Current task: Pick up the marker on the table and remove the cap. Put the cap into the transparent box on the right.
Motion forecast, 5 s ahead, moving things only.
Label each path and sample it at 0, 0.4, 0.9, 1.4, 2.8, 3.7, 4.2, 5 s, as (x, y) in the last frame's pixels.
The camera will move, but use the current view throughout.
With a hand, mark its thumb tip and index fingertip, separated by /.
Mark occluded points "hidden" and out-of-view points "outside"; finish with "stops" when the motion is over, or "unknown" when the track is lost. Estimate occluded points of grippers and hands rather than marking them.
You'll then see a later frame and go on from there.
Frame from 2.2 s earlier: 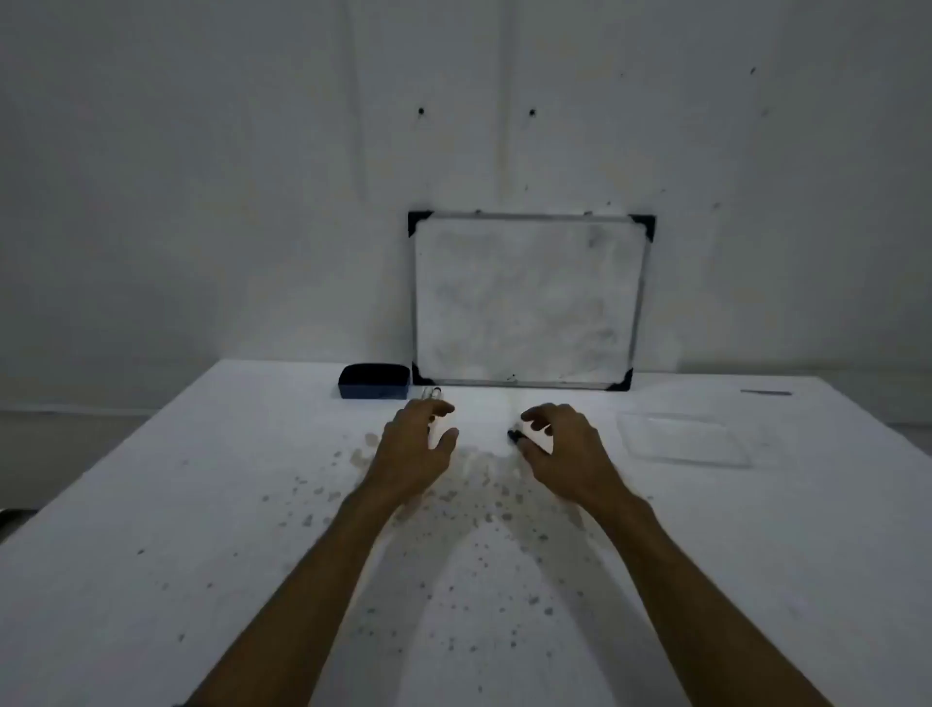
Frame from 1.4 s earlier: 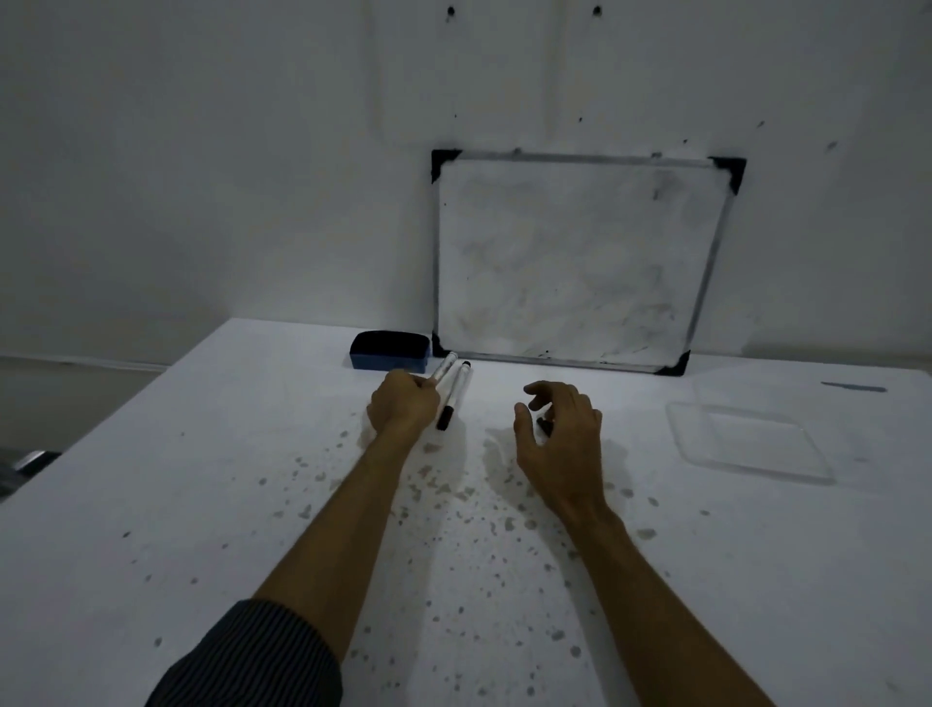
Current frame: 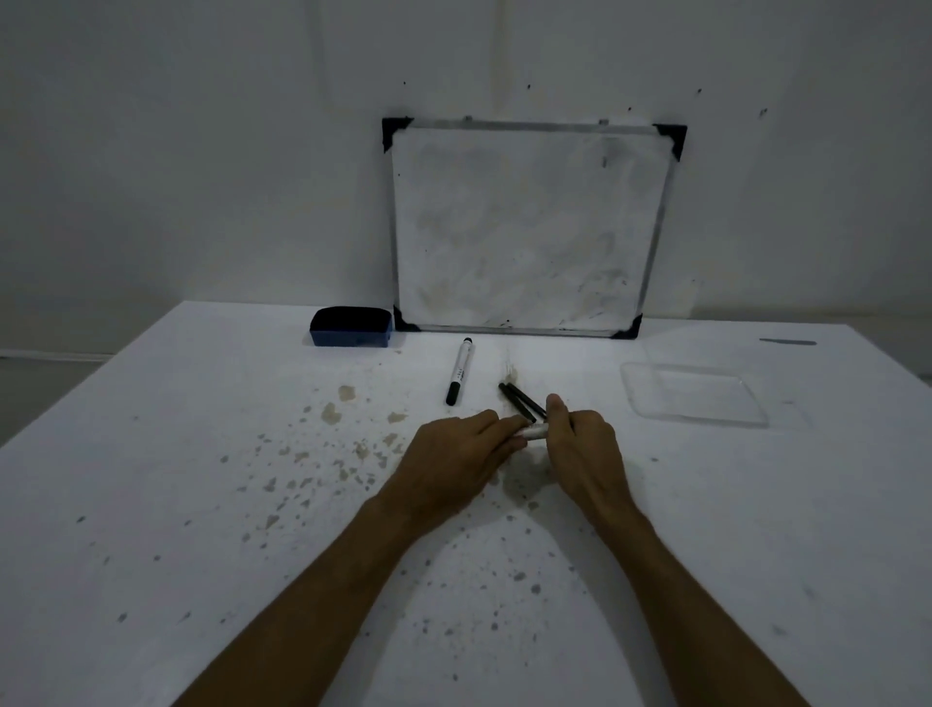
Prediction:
white marker with red label: (524, 433) (513, 439) (511, 451) (511, 449) (466, 421) (447, 367) (474, 390) (459, 410)
small whitish marker end cap: hidden hidden hidden hidden (493, 448) (467, 498) stops
black ink cartridge: hidden hidden hidden hidden hidden hidden (543, 429) (551, 410)
left hand: (519, 439)/(522, 418) (499, 441)/(515, 418) (504, 440)/(520, 451) (510, 444)/(518, 433) (475, 420)/(479, 395) (473, 371)/(487, 373) (495, 394)/(503, 402) (458, 425)/(449, 416)
right hand: (556, 395)/(552, 449) (530, 394)/(533, 456) (523, 413)/(524, 462) (531, 410)/(519, 439) (499, 440)/(504, 414) (562, 381)/(511, 399) (531, 400)/(511, 417) (550, 406)/(542, 395)

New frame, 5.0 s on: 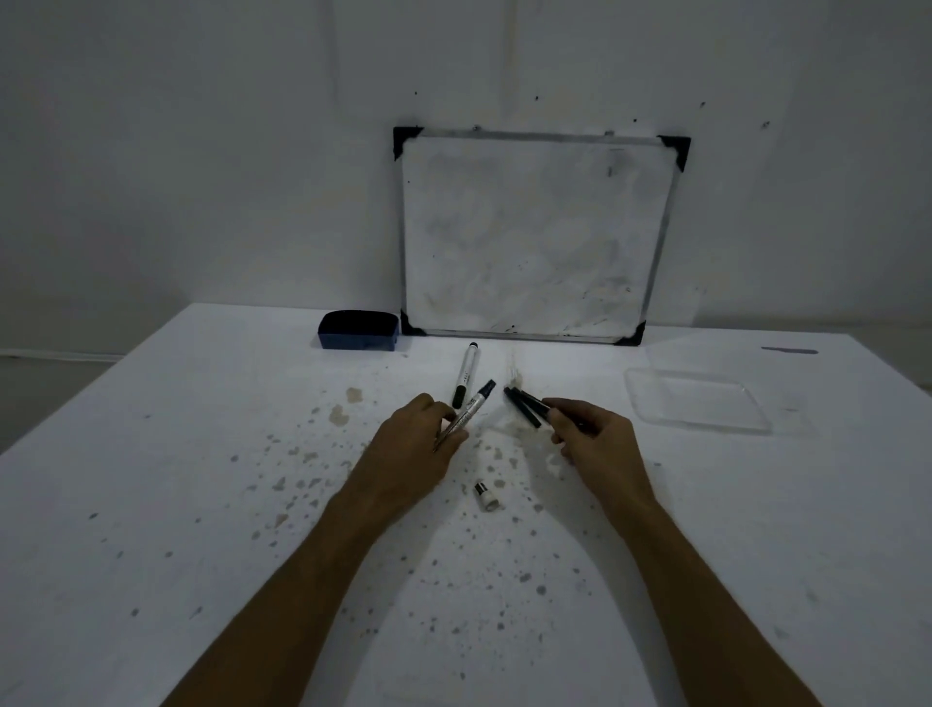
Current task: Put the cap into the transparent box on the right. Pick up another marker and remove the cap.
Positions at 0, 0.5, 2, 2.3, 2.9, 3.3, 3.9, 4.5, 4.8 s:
white marker with red label: (466, 413) (488, 416) (468, 436) (469, 432) (473, 422) (465, 406) (446, 429) (452, 408) (450, 417)
black ink cartridge: (556, 414) (558, 419) (679, 387) (692, 396) stops
black ink cartridge: (523, 408) (523, 408) (523, 408) (523, 408) (523, 408) (523, 408) (522, 402) (519, 389) (511, 396)
left hand: (465, 427)/(456, 419) (506, 421)/(497, 406) (637, 417)/(625, 400) (523, 412)/(515, 395) (473, 426)/(472, 412) (457, 383)/(474, 381) (457, 385)/(467, 422) (455, 408)/(459, 383) (459, 418)/(462, 389)
right hand: (556, 409)/(548, 398) (577, 421)/(568, 416) (692, 386)/(682, 384) (586, 439)/(574, 435) (505, 431)/(504, 394) (478, 450)/(481, 423) (530, 413)/(540, 408) (541, 409)/(536, 403) (545, 406)/(531, 401)

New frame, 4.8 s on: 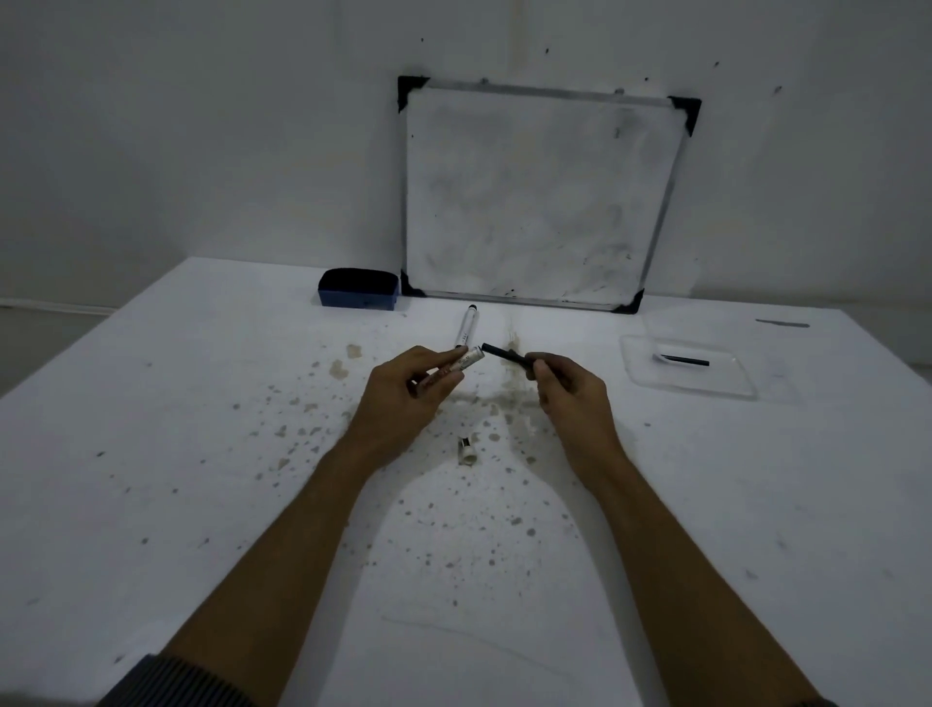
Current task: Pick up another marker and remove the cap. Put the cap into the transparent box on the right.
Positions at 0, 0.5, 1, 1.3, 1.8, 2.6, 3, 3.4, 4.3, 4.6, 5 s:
white marker with red label: (449, 370) (468, 388) (454, 373) (445, 367) (466, 379) (479, 387) (479, 386) (470, 371) (405, 315) (408, 322) (414, 333)
small whitish marker end cap: (466, 449) (466, 449) (466, 449) (464, 449) (500, 366) (503, 377) (498, 375) (493, 350) (413, 301) (419, 303) (428, 307)
black ink cartridge: (508, 356) (507, 376) hidden hidden hidden hidden hidden hidden hidden hidden hidden
left hand: (458, 372)/(461, 345) (472, 390)/(481, 363) (457, 368)/(465, 345) (448, 363)/(452, 343) (464, 376)/(474, 364) (469, 386)/(484, 375) (468, 385)/(483, 383) (457, 371)/(469, 357) (406, 330)/(388, 328) (454, 328)/(439, 317) (458, 338)/(451, 352)
right hand: (541, 364)/(528, 359) (522, 374)/(507, 358) (499, 375)/(514, 350) (454, 463)/(460, 436) (516, 363)/(501, 362) (509, 371)/(499, 357) (507, 375)/(494, 366) (508, 343)/(491, 343) (466, 337)/(468, 341) (525, 354)/(510, 349) (537, 372)/(527, 366)

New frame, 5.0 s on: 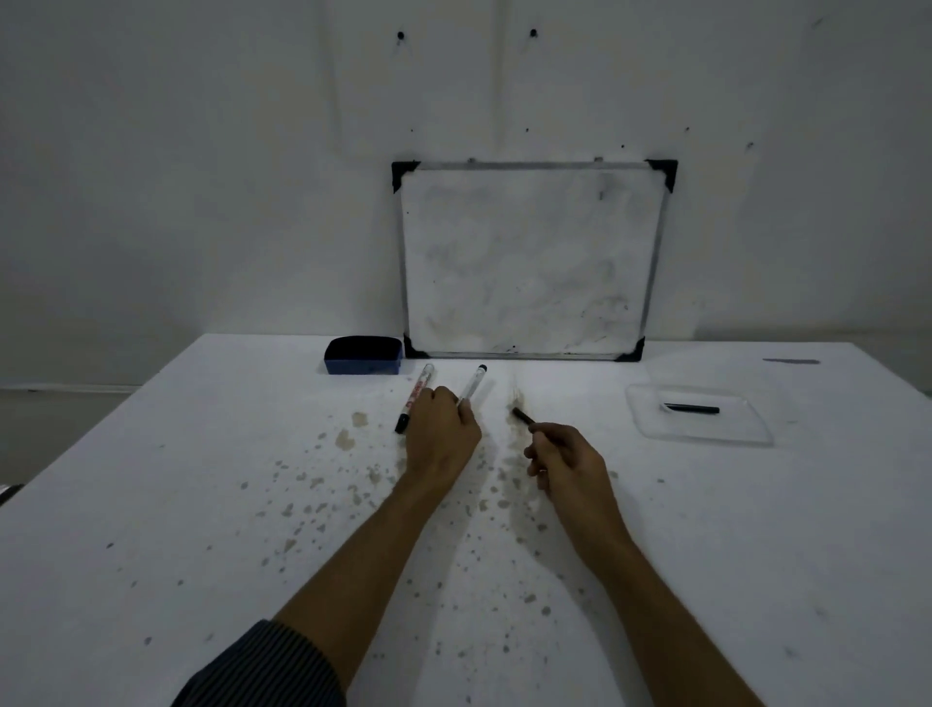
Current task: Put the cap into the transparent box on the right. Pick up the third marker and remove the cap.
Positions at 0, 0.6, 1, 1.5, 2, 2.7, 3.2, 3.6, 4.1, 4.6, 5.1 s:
white marker with black ends: (469, 391) (486, 455) (493, 460) (520, 473) (503, 486) (508, 456) (500, 462) (532, 435) (565, 434) (550, 436) (548, 436)
small black marker end plug: (482, 367) hidden hidden hidden hidden (524, 401) (493, 414) (470, 424) (441, 435) (473, 458) hidden
left hand: (462, 401)/(456, 415) (483, 453)/(487, 448) (497, 452)/(506, 447) (520, 473)/(522, 458) (497, 473)/(504, 503) (477, 428)/(502, 465) (457, 429)/(466, 455) (492, 450)/(494, 456) (431, 420)/(445, 445) (479, 463)/(473, 451) (462, 441)/(513, 452)
right hand: (540, 435)/(530, 428) (537, 437)/(533, 423) (520, 436)/(517, 430) (544, 431)/(543, 488) (522, 430)/(524, 502) (516, 434)/(506, 444) (518, 445)/(507, 459) (523, 432)/(508, 440) (555, 426)/(537, 438) (536, 430)/(521, 441) (531, 437)/(522, 446)

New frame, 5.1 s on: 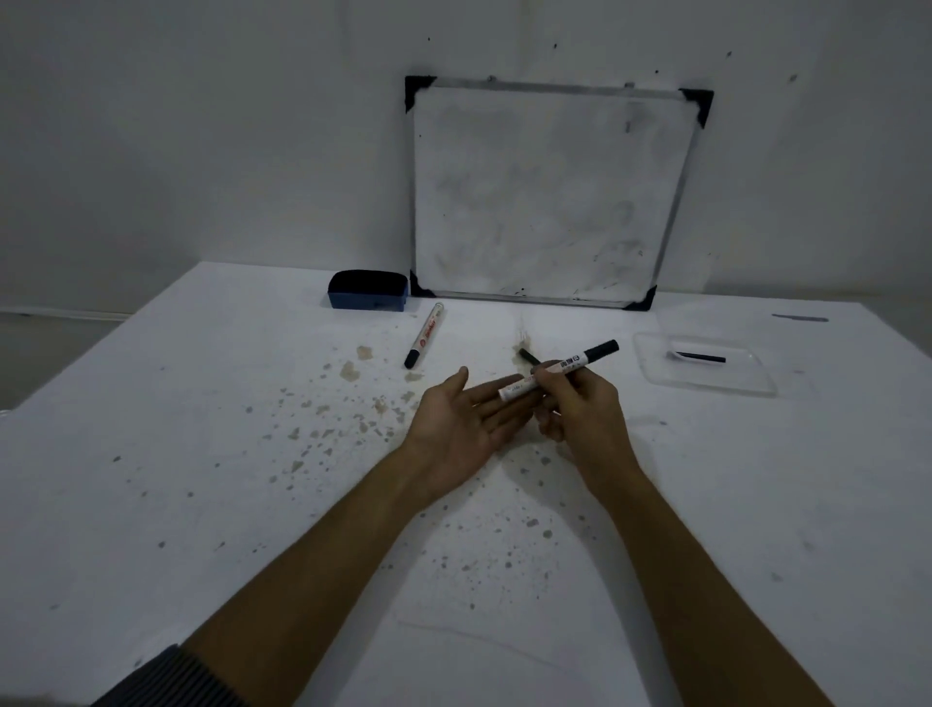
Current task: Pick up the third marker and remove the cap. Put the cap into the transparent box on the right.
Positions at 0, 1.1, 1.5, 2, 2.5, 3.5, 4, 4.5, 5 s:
white marker with black ends: (559, 370) (521, 381) (570, 360) (526, 387) (538, 417) (538, 417) (538, 417) (540, 422) (534, 367)
black ink cartridge: (533, 360) (533, 360) (533, 360) (533, 360) (533, 360) (533, 360) (537, 362) (540, 365) (599, 339)
black ink cartridge: hidden (465, 421) (466, 403) (471, 380) (511, 386) (708, 350) (698, 348) stops
left hand: (471, 374)/(521, 388) (485, 383)/(522, 391) (479, 380)/(501, 411) (471, 383)/(478, 369) (508, 384)/(514, 376) (695, 341)/(693, 340) (666, 337)/(663, 335) (541, 425)/(556, 403) (546, 377)/(548, 357)
right hand: (542, 371)/(532, 380) (493, 389)/(493, 388) (555, 353)/(529, 366) (527, 400)/(536, 395) (557, 388)/(563, 396) (760, 401)/(756, 403) (706, 398)/(698, 402) (553, 370)/(561, 358) (613, 361)/(609, 362)

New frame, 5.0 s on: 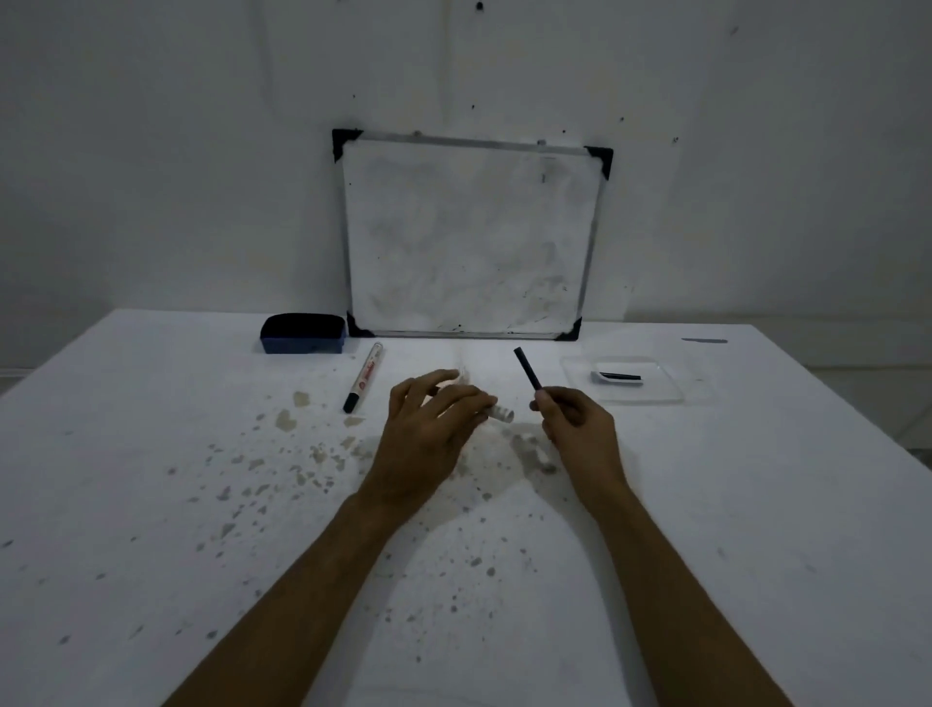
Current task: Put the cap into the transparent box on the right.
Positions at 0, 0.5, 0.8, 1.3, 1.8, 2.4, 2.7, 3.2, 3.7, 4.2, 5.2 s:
white marker with black ends: (472, 404) (402, 438) (405, 445) (411, 452) (414, 447) (390, 431) (393, 431) (449, 431) (448, 426) (434, 414) (361, 364)
black ink cartridge: (530, 373) (475, 390) (471, 399) (484, 412) (464, 409) hidden hidden hidden hidden hidden hidden
small black marker end plug: hidden hidden hidden hidden hidden (425, 444) (456, 414) (482, 401) (471, 404) (450, 382) (367, 343)
left hand: (481, 415)/(483, 395) (418, 412)/(437, 400) (424, 420)/(443, 406) (433, 427)/(451, 410) (428, 426)/(449, 411) (402, 406)/(420, 391) (407, 406)/(423, 390) (454, 424)/(466, 402) (443, 419)/(459, 422) (434, 423)/(433, 415) (372, 373)/(361, 385)
right hand: (544, 394)/(541, 394) (496, 402)/(482, 399) (496, 406)/(484, 405) (508, 410)/(497, 409) (480, 415)/(463, 396) (420, 447)/(419, 432) (455, 416)/(447, 399) (489, 398)/(481, 398) (480, 405)/(471, 395) (449, 385)/(448, 374) (468, 393)/(464, 386)

